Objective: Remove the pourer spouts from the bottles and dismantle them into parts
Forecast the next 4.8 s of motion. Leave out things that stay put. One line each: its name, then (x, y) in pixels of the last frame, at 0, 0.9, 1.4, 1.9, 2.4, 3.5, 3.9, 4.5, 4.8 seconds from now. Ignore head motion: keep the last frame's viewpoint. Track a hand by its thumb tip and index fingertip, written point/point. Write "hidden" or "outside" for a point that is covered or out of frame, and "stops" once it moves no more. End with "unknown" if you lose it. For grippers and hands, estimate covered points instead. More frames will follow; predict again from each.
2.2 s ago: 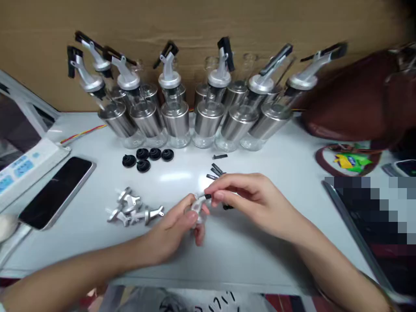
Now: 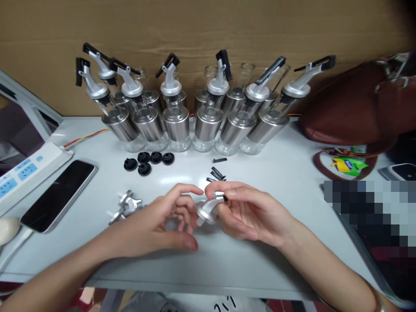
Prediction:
silver pourer spout body: (208, 210) (210, 190) (208, 188) (203, 207) (204, 198) (202, 207) (202, 210) (200, 202) (197, 201)
black ribbed rubber stopper: (144, 168) (144, 170) (177, 188) (192, 213) (191, 200) (191, 207) (191, 210) stops
left hand: (200, 250)/(205, 199) (137, 170)/(134, 172) (162, 190)/(165, 196) (176, 209)/(179, 225) (183, 204)/(189, 193) (184, 210)/(187, 211) (183, 213)/(191, 210) (191, 225)/(197, 202) (185, 217)/(198, 201)
right hand: (219, 193)/(211, 199) (218, 187)/(222, 187) (214, 180)/(215, 185) (205, 197)/(207, 201) (207, 198)/(211, 196) (202, 206)/(210, 205) (201, 208)/(207, 208) (199, 220)/(190, 205) (194, 216)/(192, 204)

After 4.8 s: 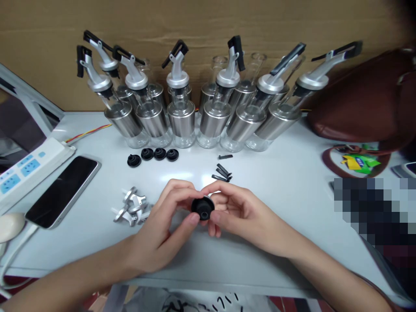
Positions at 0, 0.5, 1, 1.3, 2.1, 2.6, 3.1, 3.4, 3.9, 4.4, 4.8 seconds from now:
silver pourer spout body: (206, 199) (201, 198) (206, 198) (202, 211) (199, 216) (201, 195) (199, 198) (200, 192) (206, 207) (204, 202) (203, 199)
black ribbed rubber stopper: (203, 209) (202, 210) (206, 209) (202, 222) (199, 228) (202, 208) (200, 213) (197, 204) (197, 216) (194, 211) (192, 208)
small black nozzle tip: hidden hidden hidden hidden hidden hidden (192, 181) (196, 177) (208, 189) (206, 186) (203, 183)
left hand: (193, 215)/(207, 199) (200, 214)/(207, 198) (202, 215)/(206, 201) (200, 231)/(204, 215) (192, 240)/(183, 226) (197, 220)/(196, 199) (201, 219)/(210, 200) (199, 211)/(208, 199) (197, 221)/(215, 212) (192, 218)/(211, 212) (191, 213)/(208, 208)
right hand: (203, 214)/(199, 201) (200, 218)/(198, 202) (209, 222)/(205, 202) (208, 236)/(208, 219) (209, 246)/(201, 234) (208, 218)/(205, 203) (206, 214)/(206, 209) (223, 187)/(210, 188) (234, 173)/(230, 175) (239, 169)/(233, 173) (236, 180)/(226, 180)

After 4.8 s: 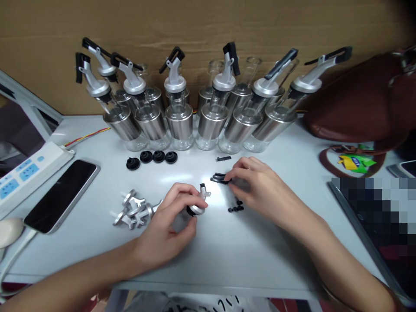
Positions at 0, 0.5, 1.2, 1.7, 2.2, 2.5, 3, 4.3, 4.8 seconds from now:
silver pourer spout body: (202, 201) (198, 201) (191, 209) (191, 214) (191, 213) (191, 214) (190, 217) stops
black spout lever: (218, 180) (222, 175) (207, 220) (203, 219) (201, 217) (204, 222) stops
small black nozzle tip: (202, 185) (201, 185) (201, 196) (203, 206) (202, 204) (205, 208) stops
left hand: (190, 216)/(207, 210) (189, 216)/(203, 212) (208, 230)/(189, 216) (206, 224)/(186, 217) (204, 221)/(188, 214) (209, 231)/(196, 211) (203, 225)/(198, 211) (206, 230)/(199, 212) (206, 230)/(199, 211)
right hand: (234, 181)/(225, 182) (229, 179)/(227, 180) (212, 214)/(214, 217) (206, 211)/(208, 215) (203, 216)/(213, 213) (203, 216)/(213, 214) (201, 218)/(210, 216) (203, 217)/(200, 217) (206, 216)/(199, 214)

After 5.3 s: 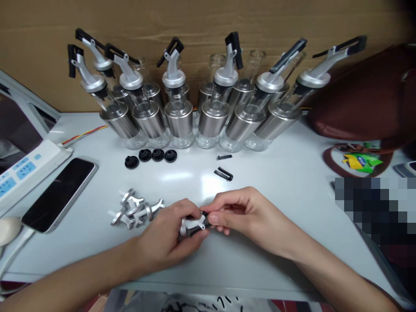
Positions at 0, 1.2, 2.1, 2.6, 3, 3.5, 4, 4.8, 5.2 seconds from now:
silver pourer spout body: (192, 224) (194, 215) (187, 240) (188, 249) (191, 225) (189, 216) (189, 219) (186, 223) (186, 223)
black ribbed rubber stopper: hidden (183, 219) (173, 237) (177, 231) (180, 227) (177, 217) (178, 223) (171, 229) (173, 228)
black spout lever: (201, 226) (203, 213) (199, 243) (201, 249) (209, 215) (216, 207) (207, 217) (200, 227) (205, 222)
small black nozzle tip: (205, 214) (204, 200) hidden hidden (202, 210) (203, 208) (203, 209) hidden hidden
left hand: (202, 227)/(200, 222) (199, 227)/(203, 212) (206, 276)/(193, 241) (201, 287)/(197, 260) (202, 236)/(205, 215) (193, 220)/(203, 199) (195, 219)/(203, 190) (194, 219)/(205, 212) (193, 223)/(204, 211)
right hand: (202, 222)/(205, 226) (206, 205)/(207, 202) (192, 242)/(205, 246) (195, 255)/(217, 260) (205, 217)/(206, 221) (215, 197)/(215, 207) (202, 208)/(212, 225) (196, 233)/(200, 225) (199, 224)/(200, 213)

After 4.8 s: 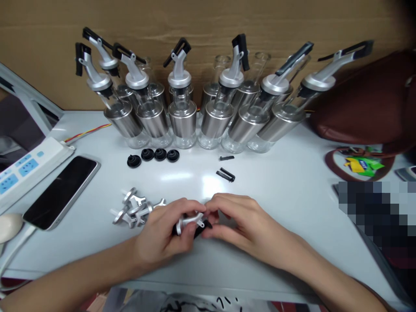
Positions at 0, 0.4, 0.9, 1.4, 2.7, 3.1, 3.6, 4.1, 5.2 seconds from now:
silver pourer spout body: (189, 223) (190, 222) (191, 220) (194, 225) (193, 219) (197, 224) (199, 221) (199, 236) (343, 24)
black ribbed rubber stopper: (175, 229) (176, 227) (175, 223) (180, 227) (175, 227) hidden hidden hidden (335, 44)
black spout lever: (203, 227) (209, 222) (213, 210) (209, 221) (205, 222) (205, 227) (211, 212) (206, 213) outside
left hand: (197, 219)/(208, 212) (197, 222)/(208, 211) (197, 220)/(199, 203) (202, 227)/(208, 204) (197, 213)/(211, 207) (199, 217)/(213, 216) (211, 242)/(219, 204) (201, 245)/(209, 218) (224, 278)/(236, 258)
right hand: (200, 233)/(203, 226) (202, 224)/(203, 213) (212, 204)/(209, 199) (202, 223)/(219, 223) (201, 228)/(201, 200) (202, 232)/(192, 205) (206, 222)/(196, 203) (202, 244)/(185, 225) (295, 54)/(339, 28)

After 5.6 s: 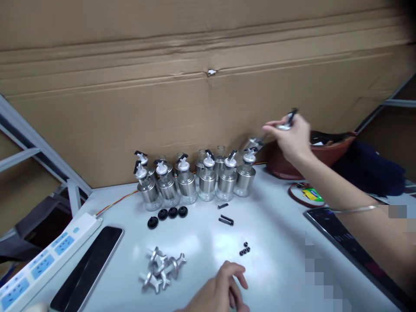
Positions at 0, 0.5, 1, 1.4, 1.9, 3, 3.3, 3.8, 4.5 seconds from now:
silver pourer spout body: (285, 126) (285, 182) (221, 200) (220, 186) (215, 195) (216, 208) (216, 210) (244, 169) (269, 153)
black ribbed rubber stopper: (244, 157) (235, 177) (221, 208) (219, 194) (215, 201) (216, 215) (216, 220) (243, 179) (267, 161)
black spout lever: (292, 116) (293, 172) (226, 188) (223, 178) (216, 182) (217, 193) (217, 197) (247, 157) (272, 143)
glass bottle with steel sleeve: (252, 147) (256, 241) (221, 267) (221, 267) (222, 271) (220, 270) (220, 272) (237, 211) (259, 180)
left hand: outside/(242, 275) outside/(221, 237) outside/(242, 285) (233, 308)/(234, 276) (235, 310)/(234, 279) (236, 298)/(233, 247) (236, 300)/(232, 247) (225, 260)/(225, 244) (224, 253)/(230, 259)
right hand: (260, 126)/(281, 123) (254, 193)/(282, 183) (205, 208)/(220, 203) (222, 184)/(219, 173) (211, 213)/(208, 193) (204, 242)/(210, 210) (205, 244)/(210, 218) (223, 202)/(241, 153) (254, 162)/(269, 136)

